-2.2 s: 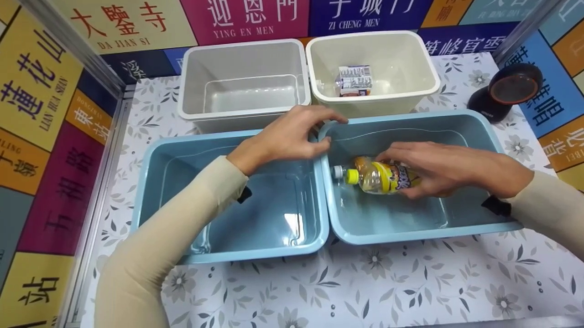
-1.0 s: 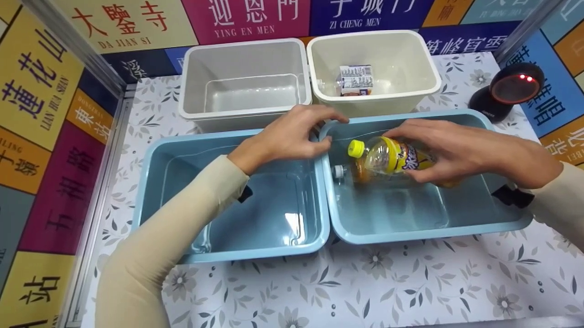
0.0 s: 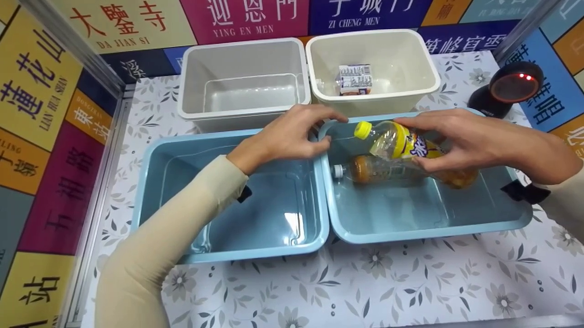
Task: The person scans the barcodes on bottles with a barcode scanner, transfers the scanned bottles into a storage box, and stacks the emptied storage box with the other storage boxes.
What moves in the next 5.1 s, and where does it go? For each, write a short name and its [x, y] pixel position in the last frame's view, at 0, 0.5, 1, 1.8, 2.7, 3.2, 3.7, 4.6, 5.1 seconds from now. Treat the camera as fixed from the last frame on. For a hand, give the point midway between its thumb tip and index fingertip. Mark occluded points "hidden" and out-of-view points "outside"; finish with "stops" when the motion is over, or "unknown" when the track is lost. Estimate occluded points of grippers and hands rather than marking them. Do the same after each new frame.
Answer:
yellow-capped iced tea bottle: [416, 149] [419, 143] [419, 139] [424, 131] [433, 121] [439, 114] [446, 110] [452, 101] [457, 96]
right hand: [407, 142] [416, 137] [413, 136] [418, 128] [431, 120] [438, 113] [445, 109] [454, 98] [461, 92]

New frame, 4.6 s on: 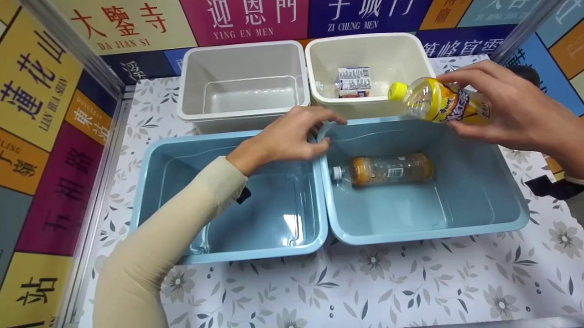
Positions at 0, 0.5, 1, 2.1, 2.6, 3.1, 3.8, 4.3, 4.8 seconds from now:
yellow-capped iced tea bottle: [450, 104] [455, 99] [463, 95] [479, 89] [485, 87] [489, 89] [495, 89] [503, 87] [505, 86]
right hand: [452, 101] [459, 96] [467, 92] [482, 84] [489, 82] [493, 82] [502, 81] [512, 79] [511, 78]

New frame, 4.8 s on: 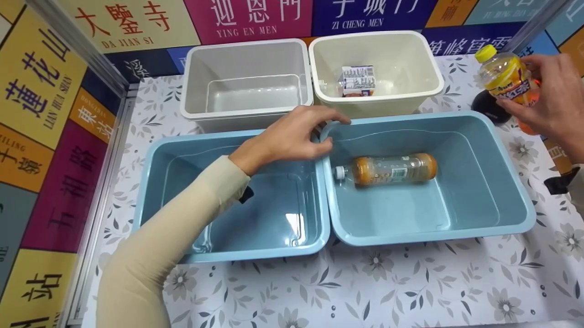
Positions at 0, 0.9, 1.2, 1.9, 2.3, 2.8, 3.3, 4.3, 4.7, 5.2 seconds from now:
yellow-capped iced tea bottle: [513, 86] [506, 83] [504, 82] [490, 77] [480, 72] [458, 68] [443, 59] [415, 52] [392, 55] [372, 56]
right hand: [520, 77] [515, 74] [510, 72] [494, 73] [485, 69] [461, 66] [449, 59] [418, 51] [395, 55] [375, 55]

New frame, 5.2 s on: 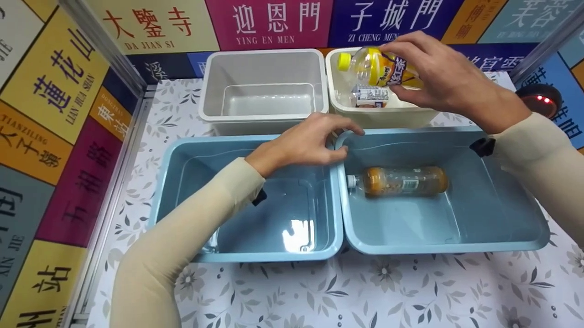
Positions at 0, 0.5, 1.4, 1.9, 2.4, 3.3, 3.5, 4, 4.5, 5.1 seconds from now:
yellow-capped iced tea bottle: [390, 69] [369, 70] [332, 66] [317, 67] [302, 65] [272, 57] [269, 53] [253, 53] [258, 106] [258, 106]
right hand: [393, 68] [376, 67] [344, 63] [333, 63] [317, 61] [292, 55] [287, 53] [275, 51] [279, 51] [292, 59]

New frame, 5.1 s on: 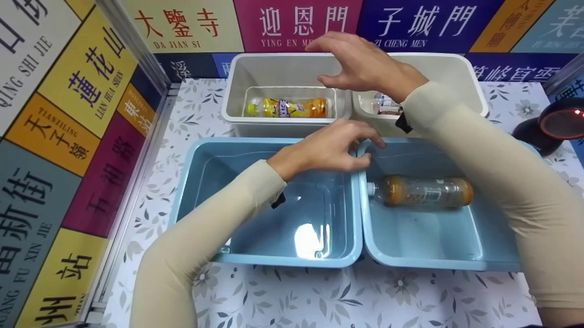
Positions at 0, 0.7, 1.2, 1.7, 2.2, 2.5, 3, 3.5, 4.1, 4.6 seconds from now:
right hand: [318, 64] [333, 69] [346, 80] [367, 90] [377, 102] [383, 109] [396, 120] [407, 130] [409, 143] [413, 148]

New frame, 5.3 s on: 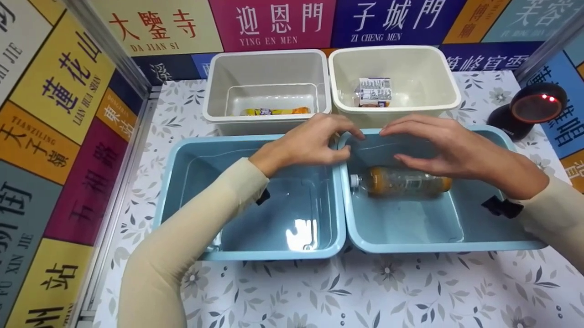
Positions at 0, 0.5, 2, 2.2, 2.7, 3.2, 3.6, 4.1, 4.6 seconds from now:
white-capped clear bottle with orange bands: [401, 181] [401, 181] [401, 181] [401, 183] [406, 191] [407, 187] [414, 174] [426, 164] [440, 155]
right hand: [396, 146] [390, 163] [390, 175] [387, 175] [391, 185] [392, 183] [400, 172] [410, 162] [422, 152]

